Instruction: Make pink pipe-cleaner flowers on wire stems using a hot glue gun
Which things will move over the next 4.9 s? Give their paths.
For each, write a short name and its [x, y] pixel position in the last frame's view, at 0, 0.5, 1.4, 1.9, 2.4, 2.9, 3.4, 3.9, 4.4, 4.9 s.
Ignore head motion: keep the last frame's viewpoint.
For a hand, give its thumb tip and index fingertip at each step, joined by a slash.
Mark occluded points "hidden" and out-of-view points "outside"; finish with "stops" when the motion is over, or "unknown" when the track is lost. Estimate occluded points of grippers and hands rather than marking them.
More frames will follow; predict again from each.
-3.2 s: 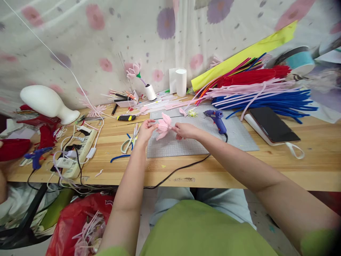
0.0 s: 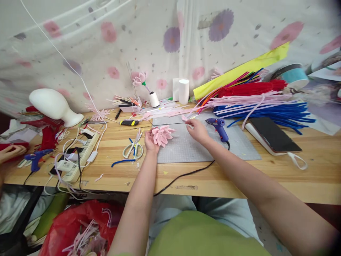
yellow stamen bundle: hidden hidden [191, 136] [190, 137] [189, 138] [186, 136] [187, 137] [183, 135] stops
blue hot glue gun: [219, 127] [219, 127] [219, 127] [219, 127] [219, 127] [219, 127] [217, 125] [205, 129] [203, 132] [203, 132]
left hand: [146, 128]/[157, 129] [142, 136]/[145, 132] [188, 136]/[182, 134] [186, 137]/[181, 134] [190, 140]/[183, 132] [185, 137]/[179, 133] [186, 136]/[179, 133] [181, 135]/[176, 134] stops
right hand: [187, 125]/[184, 123] [192, 124]/[189, 119] [192, 138]/[187, 132] [194, 138]/[191, 130] [191, 136]/[191, 128] [205, 142]/[203, 139] [211, 130]/[219, 128] [199, 134]/[202, 136] [198, 138]/[202, 138] [198, 138]/[201, 138]

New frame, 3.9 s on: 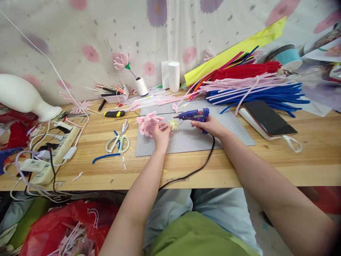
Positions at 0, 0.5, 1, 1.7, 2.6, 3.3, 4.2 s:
yellow stamen bundle: [173, 124] [172, 124] [171, 124] [172, 124] [173, 115] [173, 121] [173, 120]
left hand: [172, 125]/[165, 124] [170, 126]/[163, 125] [171, 125]/[163, 125] [171, 126]/[163, 125] [171, 117]/[168, 117] [172, 122]/[169, 122] [172, 121]/[167, 121]

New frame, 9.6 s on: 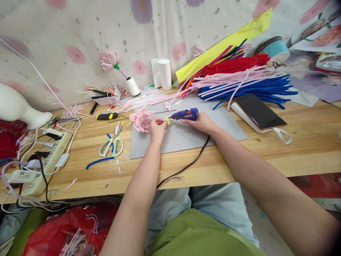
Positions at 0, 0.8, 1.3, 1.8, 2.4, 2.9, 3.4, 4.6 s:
blue hot glue gun: [186, 114] [187, 115] [186, 116] [187, 116] [203, 104] [201, 106] [203, 110] [203, 110]
right hand: [181, 121]/[182, 116] [182, 122]/[183, 118] [181, 123]/[182, 120] [182, 122]/[184, 119] [196, 108]/[199, 110] [201, 106]/[209, 95] [174, 122]/[172, 120] [173, 121]/[171, 123]

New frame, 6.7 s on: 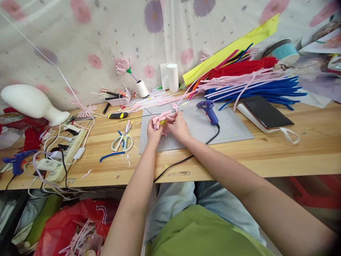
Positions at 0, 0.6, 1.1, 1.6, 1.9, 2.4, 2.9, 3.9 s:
pink pipe-cleaner flower head: [163, 122] [161, 121] [155, 118] [156, 116] [159, 117] [156, 122] stops
yellow stamen bundle: [163, 123] [161, 121] [156, 118] [156, 117] [159, 118] [159, 122] [158, 122] [159, 125]
left hand: [164, 124]/[159, 118] [162, 122]/[158, 120] [158, 119]/[152, 118] [158, 119]/[153, 118] [158, 121]/[156, 118] [151, 120]/[146, 122] [154, 120]/[154, 118] [156, 122]/[155, 122]
right hand: [167, 122]/[173, 117] [167, 124]/[169, 117] [164, 130]/[161, 122] [165, 130]/[159, 121] [165, 128]/[161, 120] [164, 124]/[161, 123] [170, 120]/[168, 121] [158, 131]/[157, 127]

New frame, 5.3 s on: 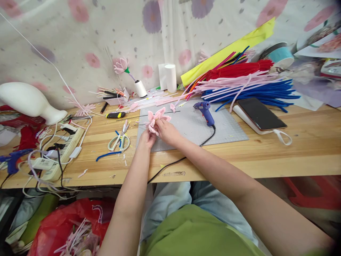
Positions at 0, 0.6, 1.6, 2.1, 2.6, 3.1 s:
right hand: [155, 127]/[153, 125] [158, 123]/[156, 122] [161, 120]/[160, 120] [159, 129]/[157, 129] [158, 129]/[155, 126] [161, 121]/[158, 120]

